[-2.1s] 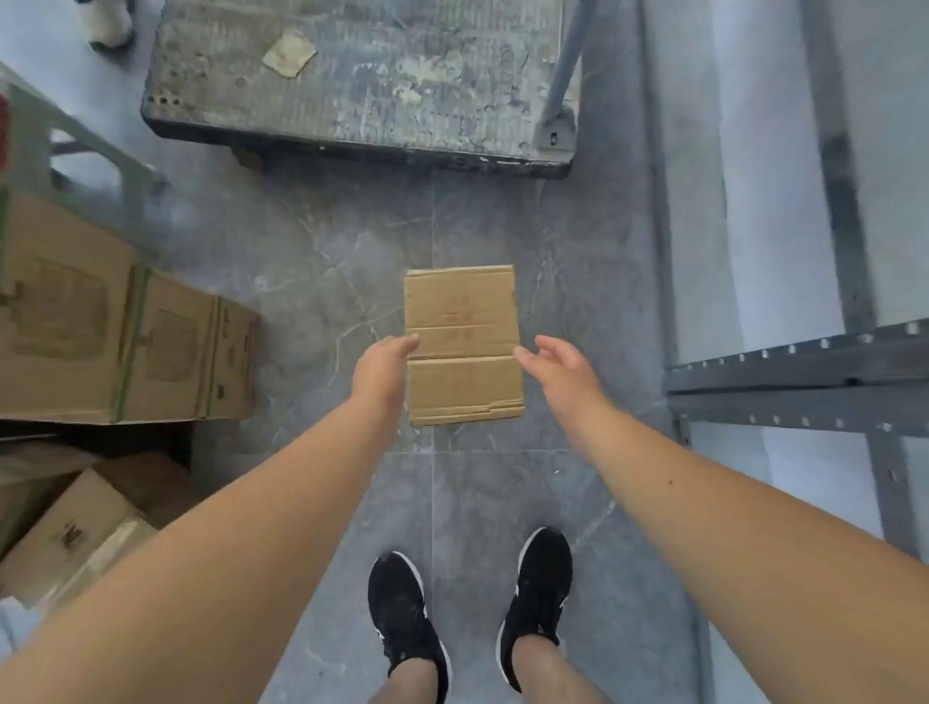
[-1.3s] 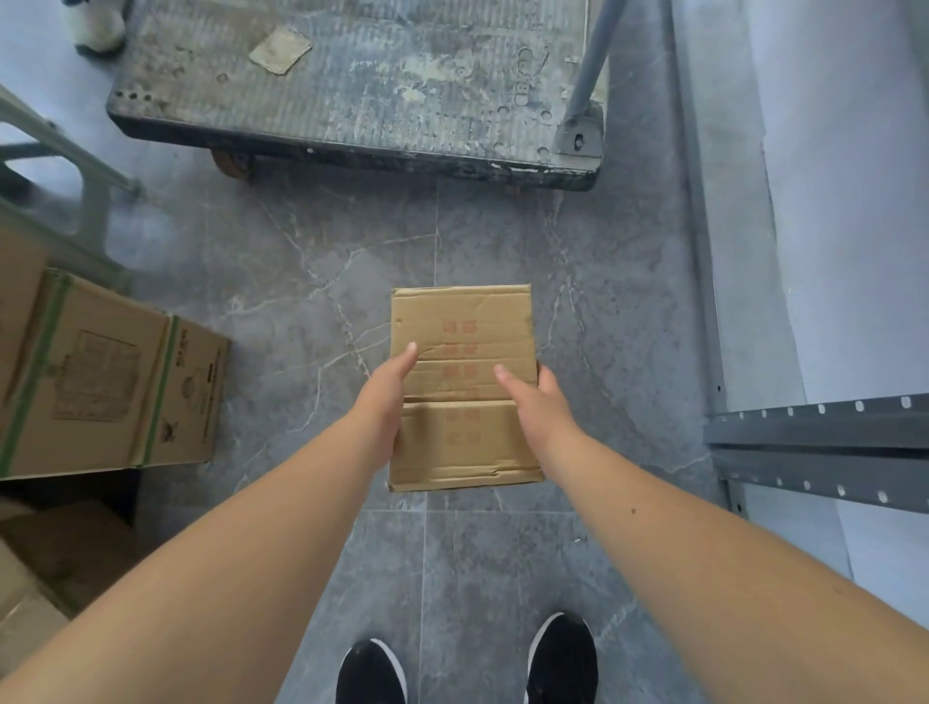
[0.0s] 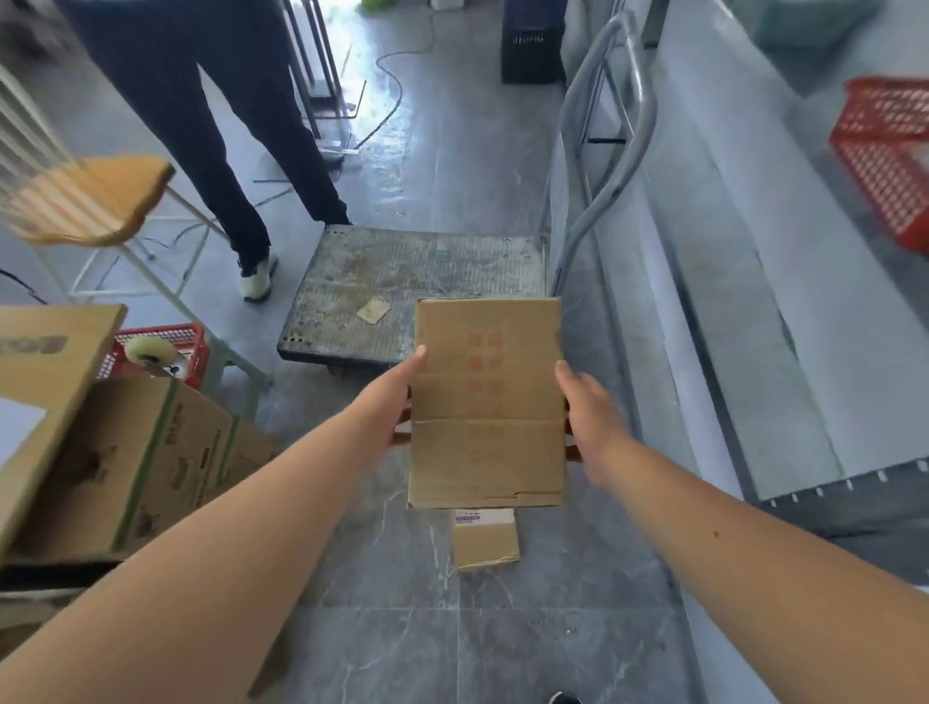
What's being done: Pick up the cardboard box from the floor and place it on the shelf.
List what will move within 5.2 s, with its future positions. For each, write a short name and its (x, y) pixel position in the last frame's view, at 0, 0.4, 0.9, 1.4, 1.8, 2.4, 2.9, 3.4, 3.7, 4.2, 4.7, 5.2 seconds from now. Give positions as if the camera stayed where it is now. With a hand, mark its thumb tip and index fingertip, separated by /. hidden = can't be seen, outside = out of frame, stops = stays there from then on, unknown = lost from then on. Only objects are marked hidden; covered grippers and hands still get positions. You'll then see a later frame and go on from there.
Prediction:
cardboard box labeled 泰安 and 7786: (488, 402) (491, 219) hidden hidden hidden hidden hidden hidden hidden hidden hidden hidden
left hand: (429, 346)/(438, 375) (389, 75)/(429, 167) unknown
right hand: (557, 360)/(538, 380) (653, 135)/(585, 194) unknown

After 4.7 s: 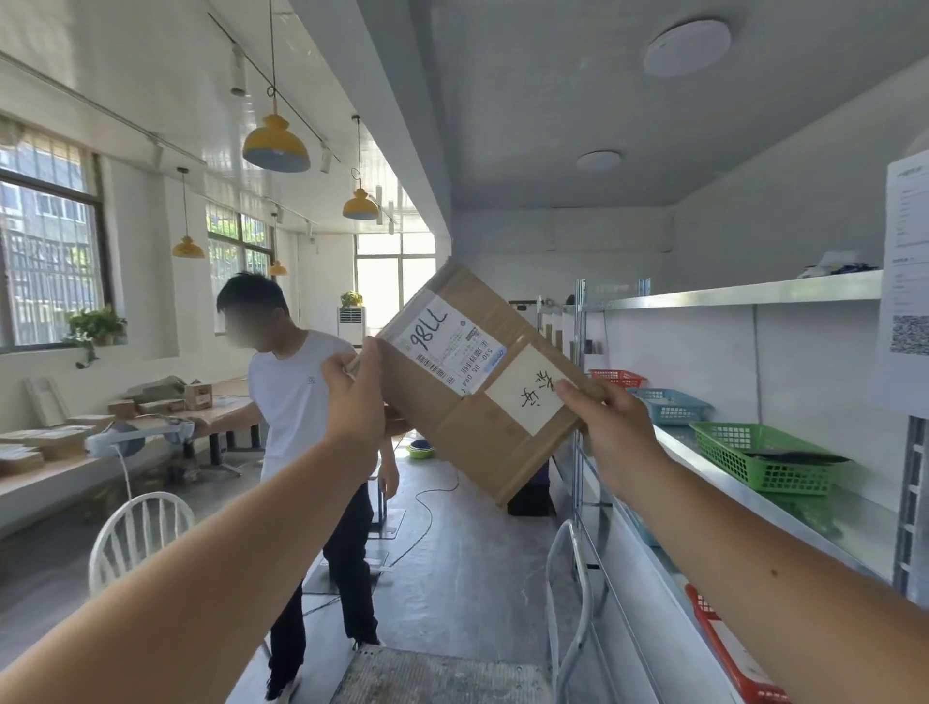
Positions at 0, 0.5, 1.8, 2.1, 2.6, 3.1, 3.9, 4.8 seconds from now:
cardboard box labeled 泰安 and 7786: (486, 382) (470, 367) (471, 355) (467, 341) (474, 347) (542, 363) (769, 441) outside
left hand: (371, 338)/(365, 355) (334, 376)/(348, 389) (355, 390)/(359, 369) (368, 338)/(381, 372) (403, 360)/(430, 392) (461, 348)/(490, 349) (665, 390)/(684, 401) outside
right hand: (553, 379)/(559, 378) (545, 373)/(536, 360) (540, 339)/(556, 328) (530, 302)/(564, 293) (518, 334)/(520, 327) (601, 335)/(590, 331) outside/(861, 431) unknown

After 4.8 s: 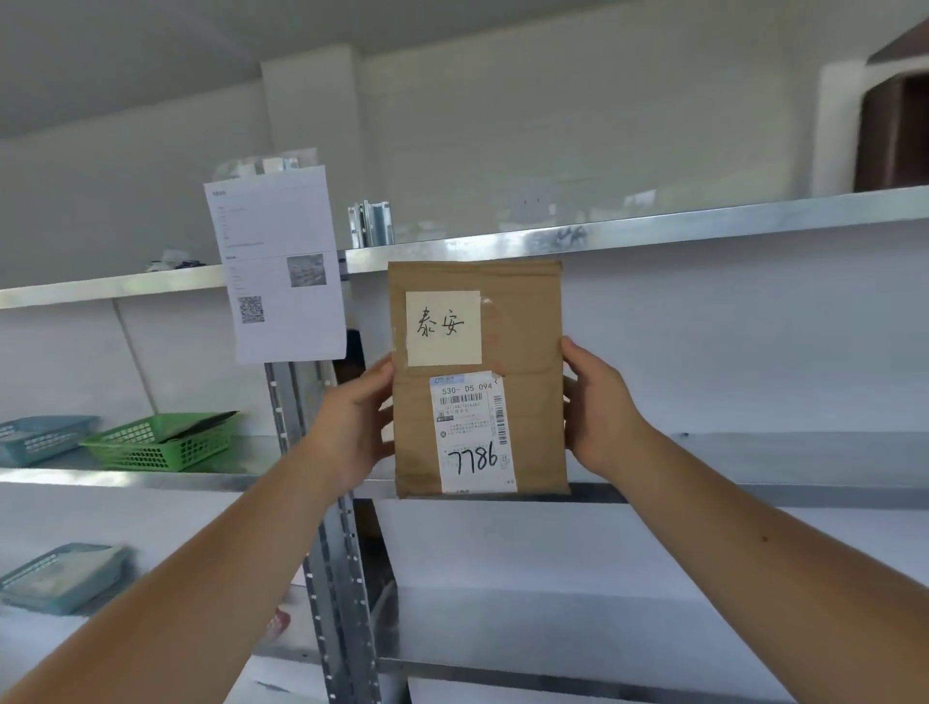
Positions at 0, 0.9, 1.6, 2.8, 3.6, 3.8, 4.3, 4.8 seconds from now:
cardboard box labeled 泰安 and 7786: (479, 379) outside outside outside outside outside outside outside
left hand: (405, 365)/(423, 360) (846, 342)/(888, 340) outside outside outside outside outside outside
right hand: (559, 341)/(533, 347) outside outside outside outside outside outside outside

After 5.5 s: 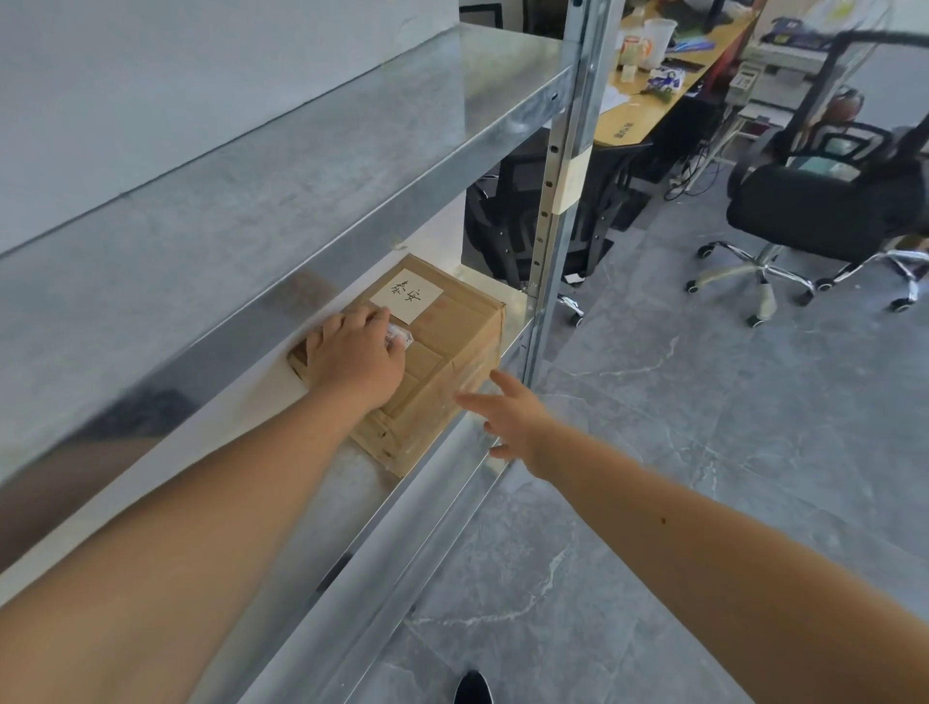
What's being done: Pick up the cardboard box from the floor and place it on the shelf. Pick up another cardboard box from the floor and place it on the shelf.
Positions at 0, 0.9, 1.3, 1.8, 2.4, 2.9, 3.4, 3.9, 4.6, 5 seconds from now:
left hand: (396, 335)/(382, 309) (251, 565)/(192, 498) unknown
right hand: (452, 392)/(490, 371) (395, 499)/(370, 401) outside unknown

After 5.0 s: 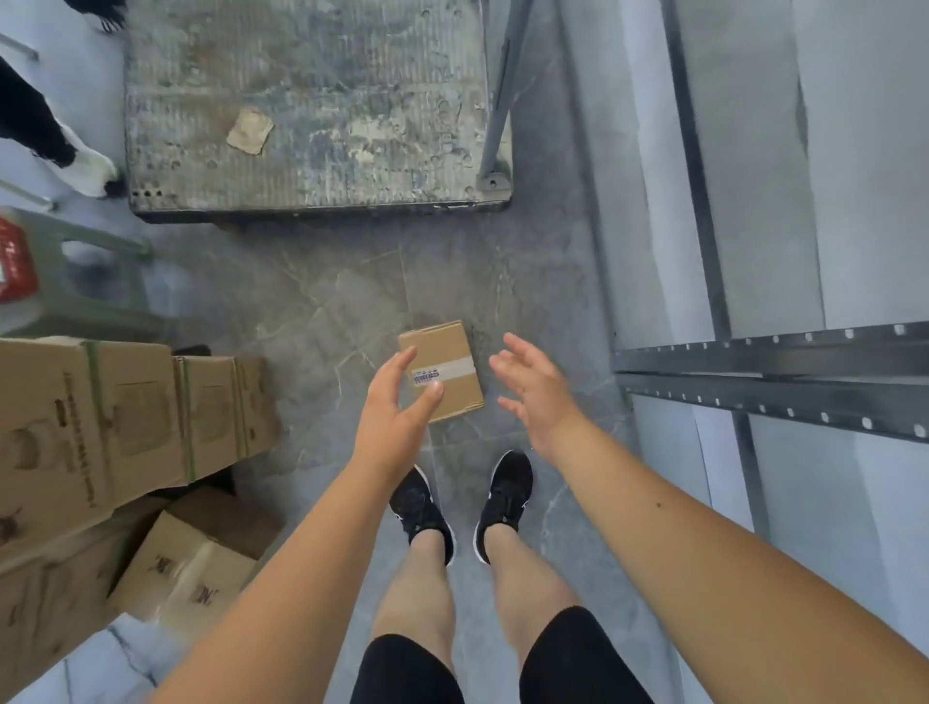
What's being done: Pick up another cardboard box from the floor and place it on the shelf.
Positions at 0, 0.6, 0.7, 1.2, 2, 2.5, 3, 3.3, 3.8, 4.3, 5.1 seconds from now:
cardboard box with white tape labeled 济南: (441, 372) (441, 372) (441, 372) (441, 373) (450, 374) (459, 333) (436, 112) hidden hidden hidden hidden
left hand: (442, 383)/(419, 346) (437, 388)/(418, 368) (436, 385)/(418, 367) (419, 360)/(399, 359) (431, 375)/(407, 359) (420, 350)/(401, 314) (300, 97)/(294, 27) unknown
right hand: (488, 359)/(502, 338) (460, 372)/(475, 356) (458, 369)/(474, 354) (450, 368)/(472, 347) (449, 373)/(479, 346) (477, 330)/(514, 289) (511, 97)/outside unknown

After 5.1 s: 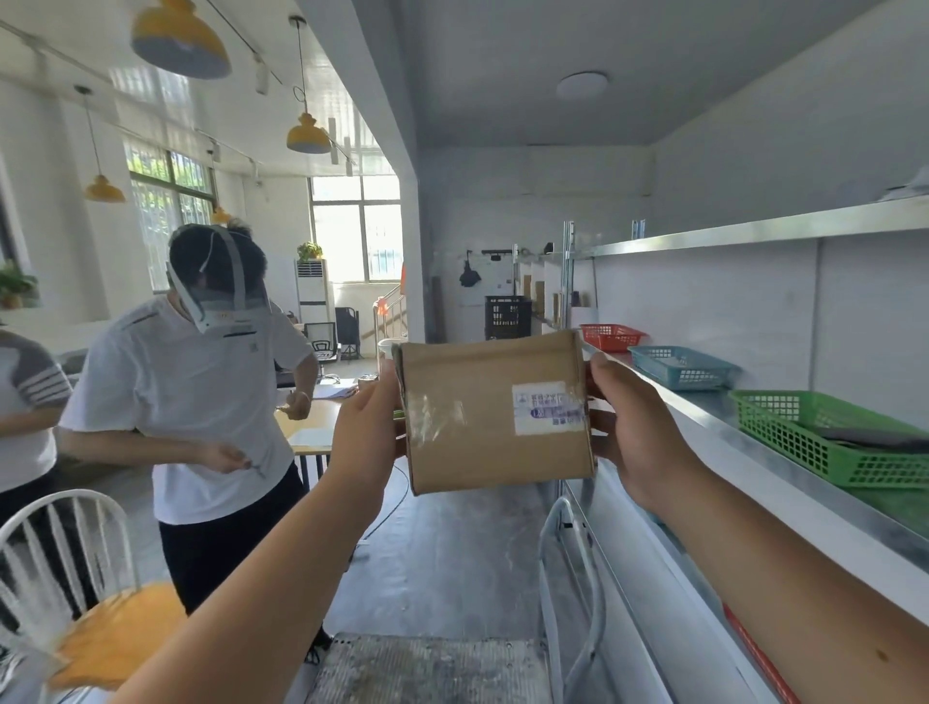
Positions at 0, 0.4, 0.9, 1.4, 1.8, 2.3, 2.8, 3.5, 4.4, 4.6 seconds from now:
cardboard box with white tape labeled 济南: (495, 412) (489, 424) (496, 422) (495, 435) (478, 420) (471, 385) (447, 351) (471, 332) (527, 327) (536, 325)
left hand: (396, 370)/(428, 385) (393, 371)/(423, 417) (399, 380)/(422, 391) (384, 361)/(409, 367) (392, 352)/(363, 326) (389, 352)/(363, 352) (351, 365)/(380, 373) (380, 377)/(375, 373) (393, 342)/(426, 354) (434, 336)/(472, 354)
right hand: (591, 357)/(560, 378) (582, 363)/(559, 400) (561, 418)/(550, 386) (563, 441)/(560, 405) (552, 408)/(553, 355) (536, 409)/(561, 355) (510, 407)/(562, 323) (518, 381)/(583, 290) (591, 330)/(626, 286) (590, 337)/(595, 303)

